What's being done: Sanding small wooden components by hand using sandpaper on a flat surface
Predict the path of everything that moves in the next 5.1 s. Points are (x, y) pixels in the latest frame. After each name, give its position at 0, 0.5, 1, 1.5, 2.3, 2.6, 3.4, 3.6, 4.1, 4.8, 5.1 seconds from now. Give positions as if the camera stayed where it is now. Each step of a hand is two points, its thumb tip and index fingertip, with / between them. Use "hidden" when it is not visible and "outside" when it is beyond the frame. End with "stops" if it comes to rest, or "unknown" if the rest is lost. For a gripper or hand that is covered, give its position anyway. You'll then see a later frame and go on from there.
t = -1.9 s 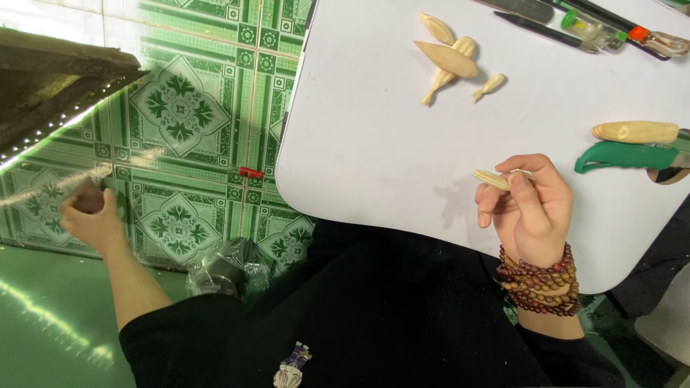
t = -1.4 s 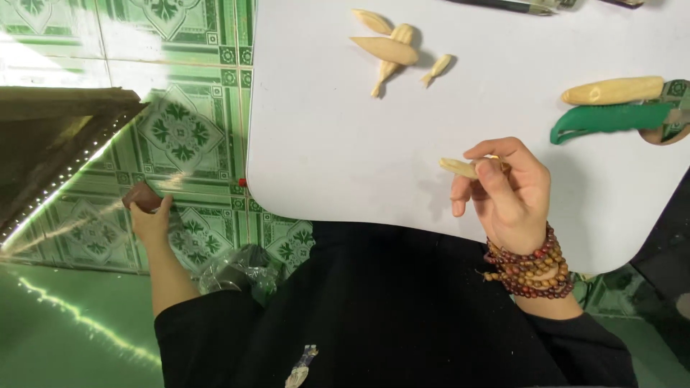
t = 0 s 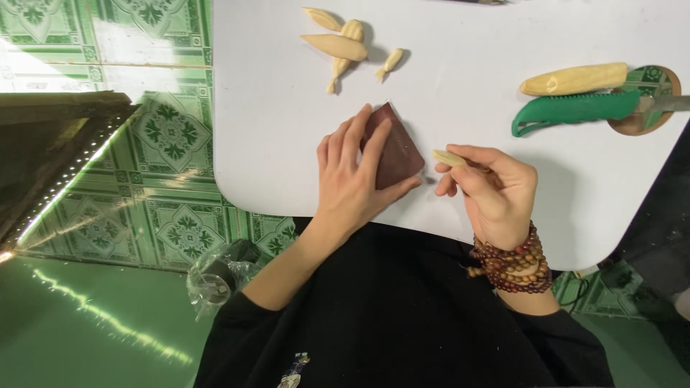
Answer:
small slender carved wooden piece: (453, 161) (402, 139) (395, 141) (388, 134) (388, 134) (399, 159) (401, 163) (428, 168) (432, 172) (397, 136) (392, 134)
left hand: (420, 177)/(386, 123) (408, 161)/(386, 119) (393, 164)/(381, 118) (398, 167)/(382, 117) (399, 170)/(381, 117) (396, 168)/(381, 116) (399, 171)/(379, 117) (401, 173)/(381, 118) (401, 174)/(382, 117) (399, 171)/(380, 116) (399, 168)/(380, 115)
right hand: (456, 168)/(451, 149) (407, 146)/(408, 134) (400, 151)/(397, 133) (388, 142)/(388, 116) (393, 140)/(387, 120) (404, 167)/(398, 148) (407, 170)/(401, 150) (436, 173)/(427, 154) (435, 177)/(432, 157) (402, 146)/(401, 124) (399, 139)/(393, 120)

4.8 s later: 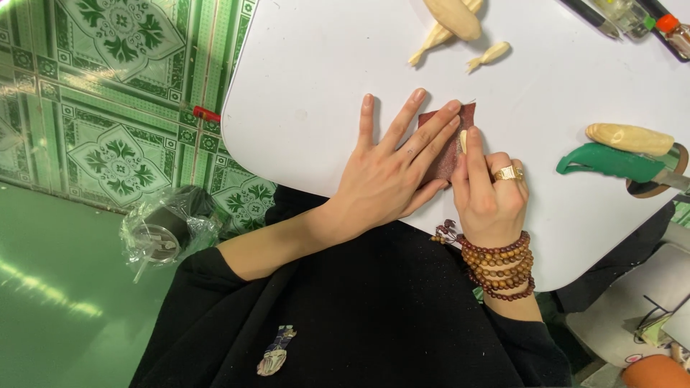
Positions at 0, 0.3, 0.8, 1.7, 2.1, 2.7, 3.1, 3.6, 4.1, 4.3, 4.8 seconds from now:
small slender carved wooden piece: (464, 142) (460, 138) (461, 145) (462, 156) (458, 175) (499, 204) (493, 195) (488, 176) (468, 163) (465, 164) (473, 166)
left hand: (451, 179)/(458, 115) (454, 177)/(460, 115) (449, 188)/(458, 116) (447, 188)/(457, 117) (451, 190)/(458, 118) (456, 192)/(463, 121) stops
right hand: (465, 154)/(475, 131) (464, 145)/(469, 124) (459, 172)/(462, 150) (459, 167)/(471, 144) (455, 186)/(463, 166) (508, 214)/(489, 188) (498, 205)/(491, 183) (488, 176)/(497, 165) (463, 176)/(476, 162) (466, 174)/(477, 161) (463, 178)/(490, 162)

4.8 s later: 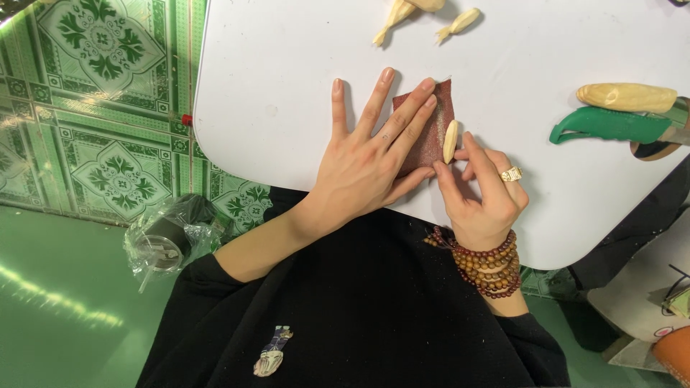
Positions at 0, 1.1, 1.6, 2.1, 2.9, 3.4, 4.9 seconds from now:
small slender carved wooden piece: (451, 141) (444, 133) (436, 132) (444, 137) (444, 110) (448, 128) (432, 144)
left hand: (439, 171)/(434, 95) (441, 170)/(434, 94) (424, 154)/(432, 94) (427, 157)/(430, 89) (435, 158)/(436, 84) (437, 159)/(437, 85) (424, 174)/(425, 93)
right hand: (442, 156)/(468, 135) (451, 145)/(450, 146) (440, 140)/(444, 141) (440, 142)/(460, 159) (439, 115)/(459, 136) (445, 134)/(461, 152) (428, 150)/(445, 171)

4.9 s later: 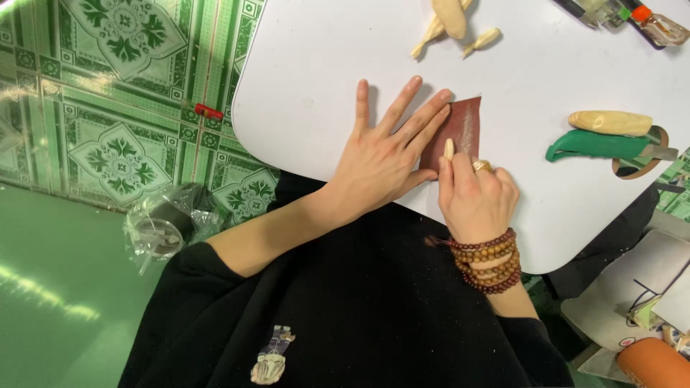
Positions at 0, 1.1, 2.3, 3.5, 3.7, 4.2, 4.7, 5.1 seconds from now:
reddish-brown sandpaper square: (451, 136) (456, 137) (454, 140) (462, 141) (461, 138) (462, 146) (477, 131) (473, 129)
small slender carved wooden piece: (448, 151) (455, 154) (454, 152) (454, 158) (459, 123) (490, 199) (531, 207) (514, 186)
left hand: (439, 177)/(450, 103) (442, 177)/(455, 105) (439, 178)/(455, 105) (440, 178)/(456, 113) (434, 180)/(455, 112) (440, 182)/(461, 114) (460, 168)/(466, 97) (459, 167)/(462, 96)
right hand: (445, 155)/(458, 176) (450, 161)/(464, 178) (449, 163)/(462, 178) (450, 162)/(458, 180) (454, 132)/(465, 149) (496, 203)/(492, 224) (545, 211)/(515, 229) (524, 187)/(520, 201)

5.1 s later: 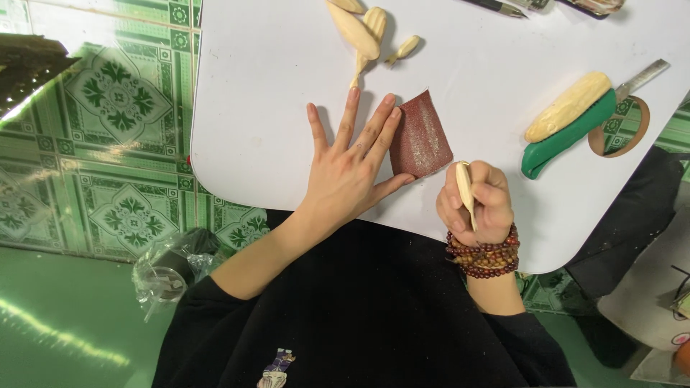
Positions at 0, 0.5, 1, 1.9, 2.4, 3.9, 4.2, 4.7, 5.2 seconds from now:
small slender carved wooden piece: (465, 186) (450, 175) (407, 148) (402, 153) (406, 156) (403, 145) (401, 150) (401, 150) (406, 164)
right hand: (473, 186)/(475, 201) (460, 177)/(452, 161) (410, 160)/(408, 148) (406, 166)/(404, 146) (413, 170)/(409, 151) (413, 161)/(406, 141) (413, 165)/(404, 146) (412, 166)/(404, 145) (418, 184)/(409, 161)

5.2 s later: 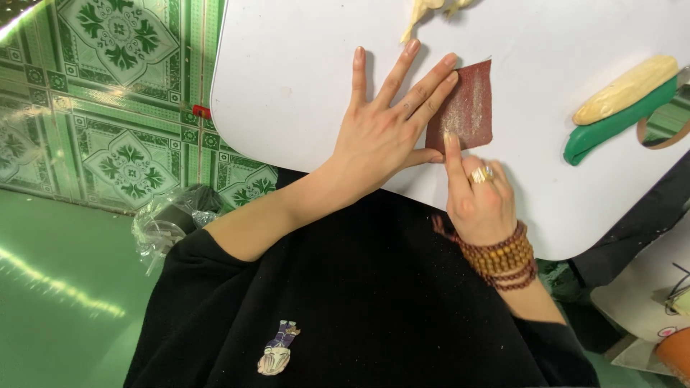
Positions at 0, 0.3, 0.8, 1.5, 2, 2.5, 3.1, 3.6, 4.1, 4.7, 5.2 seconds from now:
small slender carved wooden piece: (447, 138) (477, 163) (493, 165) (458, 107) (460, 114) (457, 102) (457, 111) (448, 131) (449, 115) (448, 129) (446, 124)
right hand: (456, 161)/(453, 135) (483, 173)/(484, 148) (506, 178)/(494, 144) (467, 138)/(463, 105) (469, 138)/(466, 110) (471, 129)/(462, 97) (468, 137)/(462, 108) (455, 152)/(455, 127) (459, 137)/(453, 111) (459, 152)/(455, 127) (451, 143)/(451, 120)

